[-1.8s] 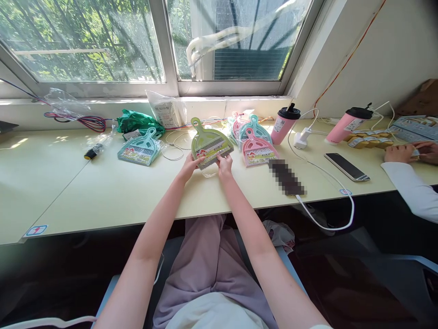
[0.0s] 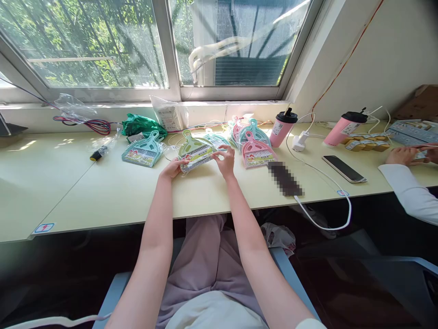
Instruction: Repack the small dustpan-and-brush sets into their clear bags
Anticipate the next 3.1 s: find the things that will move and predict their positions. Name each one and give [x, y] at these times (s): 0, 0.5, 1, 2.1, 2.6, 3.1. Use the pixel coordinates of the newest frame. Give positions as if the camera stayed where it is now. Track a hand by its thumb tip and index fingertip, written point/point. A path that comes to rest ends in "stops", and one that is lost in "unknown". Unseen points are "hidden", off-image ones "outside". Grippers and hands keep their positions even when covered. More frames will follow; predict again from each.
green dustpan set in clear bag: [196, 152] [201, 153] [202, 153] [211, 149] [206, 149] [207, 150]
left hand: [191, 162]/[186, 159] [196, 165]/[194, 160] [196, 166]/[195, 159] [199, 157]/[200, 155] [197, 155]/[197, 156] [196, 153]/[197, 154]
right hand: [213, 153]/[212, 155] [215, 154]/[215, 155] [214, 156]/[216, 149] [221, 155]/[222, 154] unknown

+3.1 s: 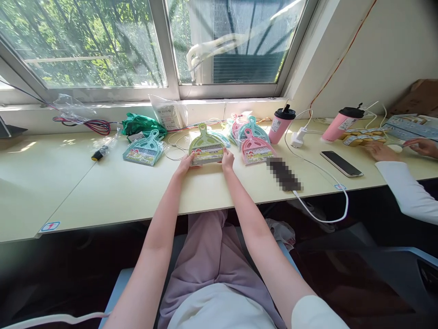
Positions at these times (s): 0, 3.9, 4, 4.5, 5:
green dustpan set in clear bag: [207, 147] [219, 142] stops
teal dustpan: [145, 149] [147, 148] [145, 149] [184, 171] [198, 152]
small teal brush: [144, 152] [148, 151] [145, 151] [184, 172] [199, 154]
colorful paper label: [142, 156] [146, 157] [141, 156] [189, 177] [199, 163]
clear plastic bag: [144, 150] [147, 150] [145, 150] [184, 172] [199, 155]
left hand: [196, 151]/[197, 151] [157, 152]/[149, 146] [163, 158]/[154, 151] [200, 177]/[198, 163] [196, 151]/[188, 140]
right hand: [224, 146]/[221, 150] [238, 181]/[232, 183] [225, 179]/[220, 183] [194, 158]/[195, 159] [204, 152]/[208, 141]

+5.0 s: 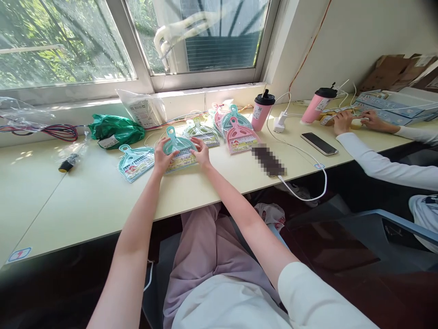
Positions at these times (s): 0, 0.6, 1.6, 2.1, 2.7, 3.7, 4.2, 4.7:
teal dustpan: [179, 150] [178, 148] [168, 144] [174, 143] [171, 153] [188, 143] [187, 136] [179, 148]
small teal brush: [180, 152] [177, 150] [169, 146] [175, 145] [174, 153] [192, 143] [190, 138] [181, 150]
colorful paper label: [182, 161] [176, 160] [172, 154] [178, 153] [179, 158] [201, 147] [203, 143] [212, 165]
clear plastic bag: [180, 153] [177, 151] [169, 146] [175, 145] [168, 153] [131, 142] [120, 164] [120, 164]
left hand: [178, 148]/[168, 138] [169, 144]/[170, 144] [154, 144]/[157, 144] [156, 142]/[161, 142] [143, 145]/[150, 143] [129, 145]/[132, 148] [155, 134]/[160, 130] [164, 144]/[168, 145]
right hand: [186, 148]/[190, 137] [180, 153]/[178, 148] [178, 159]/[178, 163] [184, 152]/[185, 155] [177, 160]/[185, 157] [199, 147]/[205, 147] [194, 146]/[201, 147] [212, 168]/[217, 155]

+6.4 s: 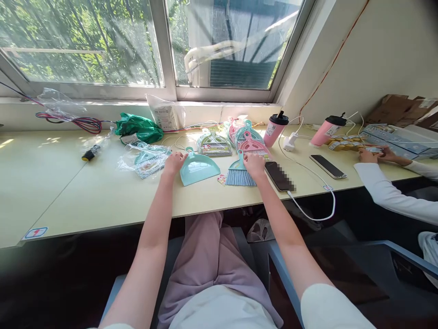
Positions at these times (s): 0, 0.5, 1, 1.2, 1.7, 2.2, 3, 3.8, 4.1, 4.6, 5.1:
teal dustpan: [198, 168] [196, 159] [198, 160] [201, 161] [200, 163] [196, 156] [203, 156] [205, 157] [206, 156] [206, 156] [206, 153]
small teal brush: [241, 171] [237, 164] [198, 161] [201, 162] [200, 165] [197, 158] [204, 158] [205, 158] [206, 157] [206, 157] [206, 154]
colorful paper label: [223, 179] [223, 179] [223, 179] [223, 179] [223, 179] [229, 173] [240, 184] [211, 167] [213, 166] [216, 164] [217, 161]
left hand: [189, 157]/[185, 160] [187, 148]/[186, 149] [198, 152]/[197, 151] [199, 152]/[200, 150] [200, 152]/[198, 156] [192, 153]/[190, 153] [198, 158]/[196, 148] [203, 166]/[202, 151] [203, 169]/[203, 151] [203, 168]/[202, 149] [203, 167]/[202, 153]
right hand: [245, 160]/[246, 160] [239, 154]/[241, 152] [205, 148]/[205, 146] [200, 145]/[202, 142] [198, 149]/[201, 147] [230, 170]/[230, 165] [237, 178]/[237, 174] [213, 162]/[211, 158] [215, 158]/[215, 150] [213, 156]/[219, 150] [218, 150]/[219, 149]

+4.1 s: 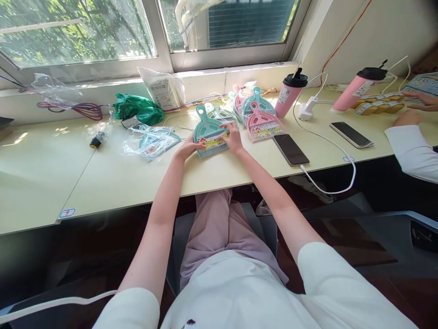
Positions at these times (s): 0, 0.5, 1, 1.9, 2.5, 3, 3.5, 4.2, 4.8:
teal dustpan: [209, 134] [209, 134] [208, 130] [207, 126] [213, 126] [220, 124] [205, 141] [209, 136] [224, 118]
small teal brush: [209, 135] [209, 135] [209, 131] [208, 127] [214, 127] [221, 125] [207, 141] [210, 136] [225, 120]
colorful paper label: [212, 142] [214, 142] [213, 139] [213, 132] [220, 132] [227, 130] [216, 142] [216, 141] [231, 124]
clear plastic bag: [147, 142] [147, 142] [147, 142] [147, 142] [147, 142] [176, 139] [167, 135] [199, 128] [225, 118]
left hand: [206, 148]/[206, 128] [207, 147]/[204, 127] [206, 146]/[204, 131] [208, 141]/[205, 131] [208, 137]/[206, 129] [183, 136]/[188, 137] [176, 139]/[177, 135] [205, 133]/[199, 125] [210, 134]/[216, 133]
right hand: [219, 136]/[219, 127] [216, 134]/[223, 126] [222, 125]/[223, 125] [215, 133]/[218, 133] [221, 133]/[224, 134] [227, 131]/[230, 131] [217, 141]/[220, 140] [215, 139]/[219, 137] [228, 128]/[233, 130]

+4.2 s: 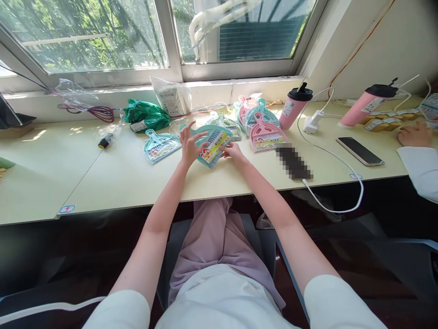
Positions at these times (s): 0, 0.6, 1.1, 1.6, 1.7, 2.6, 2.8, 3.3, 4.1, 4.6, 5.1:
teal dustpan: [211, 143] [227, 126] [213, 136] [217, 136] [224, 130] [220, 133] [222, 127] [216, 125] [213, 123] [215, 124] [216, 126]
small teal brush: [212, 143] [227, 129] [214, 137] [219, 137] [225, 132] [222, 134] [223, 128] [218, 127] [215, 124] [216, 125] [217, 128]
colorful paper label: [216, 149] [231, 135] [219, 144] [224, 143] [229, 139] [228, 141] [229, 136] [223, 134] [218, 131] [220, 132] [221, 134]
clear plastic bag: [201, 135] [228, 126] [214, 135] [219, 136] [225, 131] [224, 134] [227, 128] [225, 122] [223, 121] [221, 121] [219, 123]
left hand: [207, 140]/[202, 132] [211, 141]/[218, 141] [210, 143]/[204, 128] unknown
right hand: [217, 147]/[220, 145] [230, 136]/[235, 138] [220, 144]/[224, 143] [226, 140]/[229, 138] [231, 138]/[235, 135] [232, 136]/[234, 133] [233, 133]/[234, 128] [227, 127]/[229, 125] [220, 127]/[223, 129] [220, 132]/[225, 129] [222, 138]/[226, 133]

